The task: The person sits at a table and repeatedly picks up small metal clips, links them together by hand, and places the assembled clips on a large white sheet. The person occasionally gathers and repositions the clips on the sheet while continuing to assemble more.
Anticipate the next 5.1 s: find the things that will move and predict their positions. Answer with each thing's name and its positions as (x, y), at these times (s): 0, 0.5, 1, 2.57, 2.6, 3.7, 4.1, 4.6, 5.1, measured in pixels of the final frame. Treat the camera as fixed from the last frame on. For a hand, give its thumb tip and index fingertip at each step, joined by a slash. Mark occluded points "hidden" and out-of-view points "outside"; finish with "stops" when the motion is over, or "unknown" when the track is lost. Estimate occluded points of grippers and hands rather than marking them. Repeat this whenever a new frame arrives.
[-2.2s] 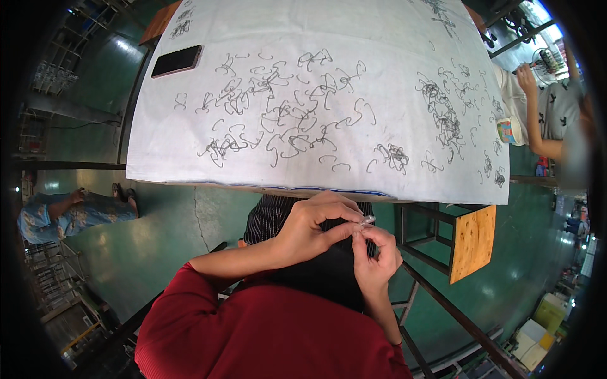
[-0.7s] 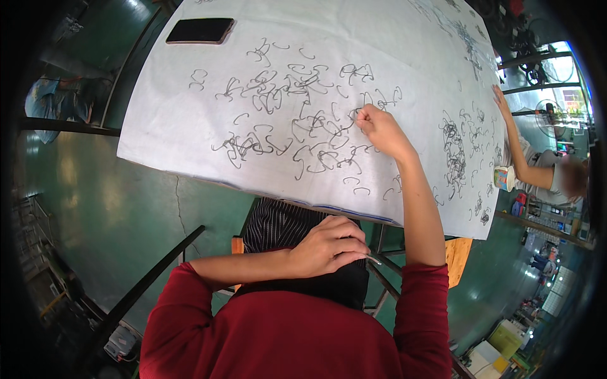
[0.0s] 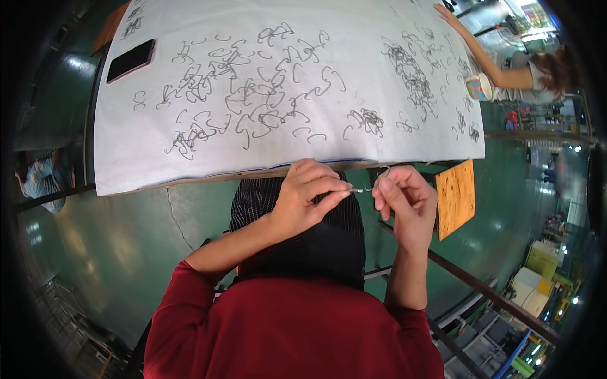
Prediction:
chain of linked metal clips: (357, 190) (384, 190) (444, 215) outside outside hidden hidden hidden hidden
small wire hook: (378, 179) (407, 189) (469, 226) hidden hidden hidden hidden hidden hidden
left hand: (344, 196)/(344, 189) (371, 195)/(374, 190) (397, 188)/(407, 173) (379, 141)/(408, 140) (379, 141)/(408, 141) (396, 127)/(401, 117) (251, 19)/(252, 16) outside outside
right hand: (381, 178)/(379, 176) (402, 199)/(402, 196) (466, 233)/(468, 229) unknown

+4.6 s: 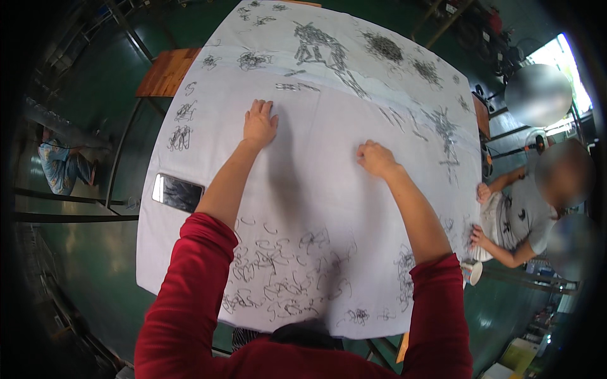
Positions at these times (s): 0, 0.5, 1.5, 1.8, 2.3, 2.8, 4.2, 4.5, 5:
pile of silver metal clips: (318, 45) (317, 43) (373, 153) stops
left hand: (274, 118)/(269, 104) (276, 126)/(270, 108) (275, 131)/(270, 111) (276, 131)/(274, 111) (273, 131)/(272, 111) (276, 125)/(272, 109) (325, 160)/(329, 149) stops
right hand: (359, 162)/(360, 153) (303, 59)/(308, 43) (363, 115)/(362, 110) (316, 40)/(318, 29) (363, 93)/(363, 84) (304, 53)/(306, 44) (435, 114)/(445, 114) (418, 128)/(423, 120) (414, 99)/(422, 94)

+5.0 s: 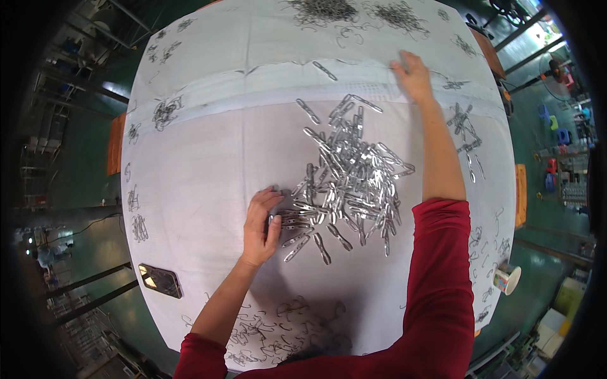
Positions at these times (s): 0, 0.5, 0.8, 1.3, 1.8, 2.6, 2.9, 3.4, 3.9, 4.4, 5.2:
pile of silver metal clips: (351, 177) (351, 177) (351, 177) (351, 177) (318, 212) (317, 367) stops
left hand: (278, 216)/(280, 199) (270, 219)/(274, 203) (273, 215)/(277, 199) (272, 212)/(275, 197) (281, 203)/(280, 185) (296, 321)/(296, 306) (319, 359)/(323, 358) (303, 359)/(297, 353) (293, 352)/(284, 348) (270, 354)/(270, 354) (270, 357)/(272, 357)
right hand: (389, 62)/(399, 50) (353, 133)/(345, 126) (441, 97)/(447, 89) (461, 138)/(467, 127) (325, 207)/(329, 184) (373, 350)/(381, 343) (366, 353)/(369, 347) (350, 350)/(348, 347) (339, 341)/(340, 340) (353, 291)/(357, 285) (357, 275)/(361, 269)

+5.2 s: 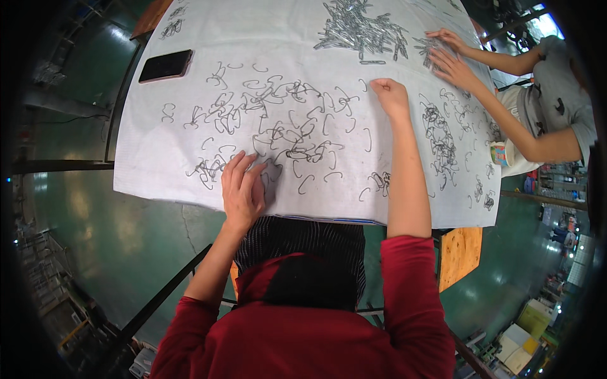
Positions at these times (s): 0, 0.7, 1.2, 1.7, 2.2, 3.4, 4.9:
small bunch of wire hooks: hidden hidden (324, 105) (289, 99) (286, 78) (260, 70) (394, 181)
left hand: (254, 178)/(261, 166) (256, 185)/(265, 172) (261, 186)/(265, 172) (263, 185)/(265, 171) (262, 187)/(267, 173) (271, 191)/(271, 175) (262, 187)/(268, 173)
right hand: (371, 82)/(373, 86) (382, 160)/(385, 154) (320, 107)/(322, 107) (284, 102)/(290, 101) (282, 81)/(287, 80) (252, 53)/(248, 55) (392, 183)/(396, 179)

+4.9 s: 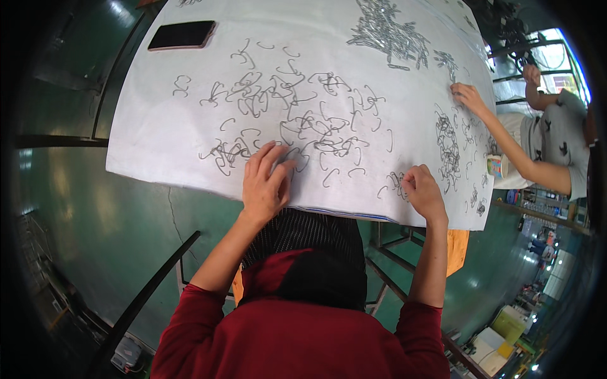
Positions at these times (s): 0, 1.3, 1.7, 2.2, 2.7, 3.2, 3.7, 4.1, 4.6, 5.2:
small bunch of wire hooks: hidden (376, 127) (377, 108) (344, 82) (340, 75) (339, 86) (301, 101) (296, 102) (255, 104) (255, 90)
left hand: (282, 175)/(292, 162) (273, 172)/(286, 162) (274, 174)/(285, 161) (278, 175)/(287, 162) (279, 175)/(288, 162) (279, 175)/(288, 162) (283, 175)/(289, 162) (287, 181)/(293, 172) (253, 190)/(256, 181) (186, 152)/(187, 140)
right hand: (404, 183)/(408, 180) (374, 130)/(376, 124) (381, 100)/(377, 103) (343, 83)/(344, 82) (336, 73)/(332, 74) (327, 88)/(329, 89) (304, 92)/(297, 97) (297, 92)/(288, 97) (239, 114)/(243, 111) (246, 80)/(240, 80)

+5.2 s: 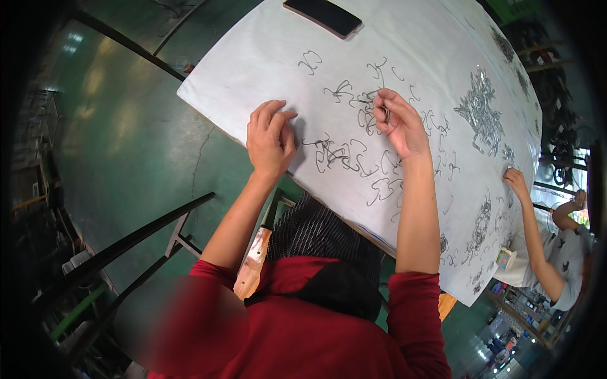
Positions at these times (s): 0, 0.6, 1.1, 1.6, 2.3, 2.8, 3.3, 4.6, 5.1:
small bunch of wire hooks: (385, 112) (342, 57) (379, 75) (388, 106) (403, 125) (390, 131) (374, 130) (458, 196) (422, 198)
right hand: (384, 99)/(374, 94) (333, 61)/(335, 62) (372, 82)/(371, 80) (386, 109)/(381, 104) (401, 126)/(400, 126) (388, 123)/(382, 123) (372, 135)/(373, 136) (461, 192)/(456, 189) (420, 198)/(424, 198)

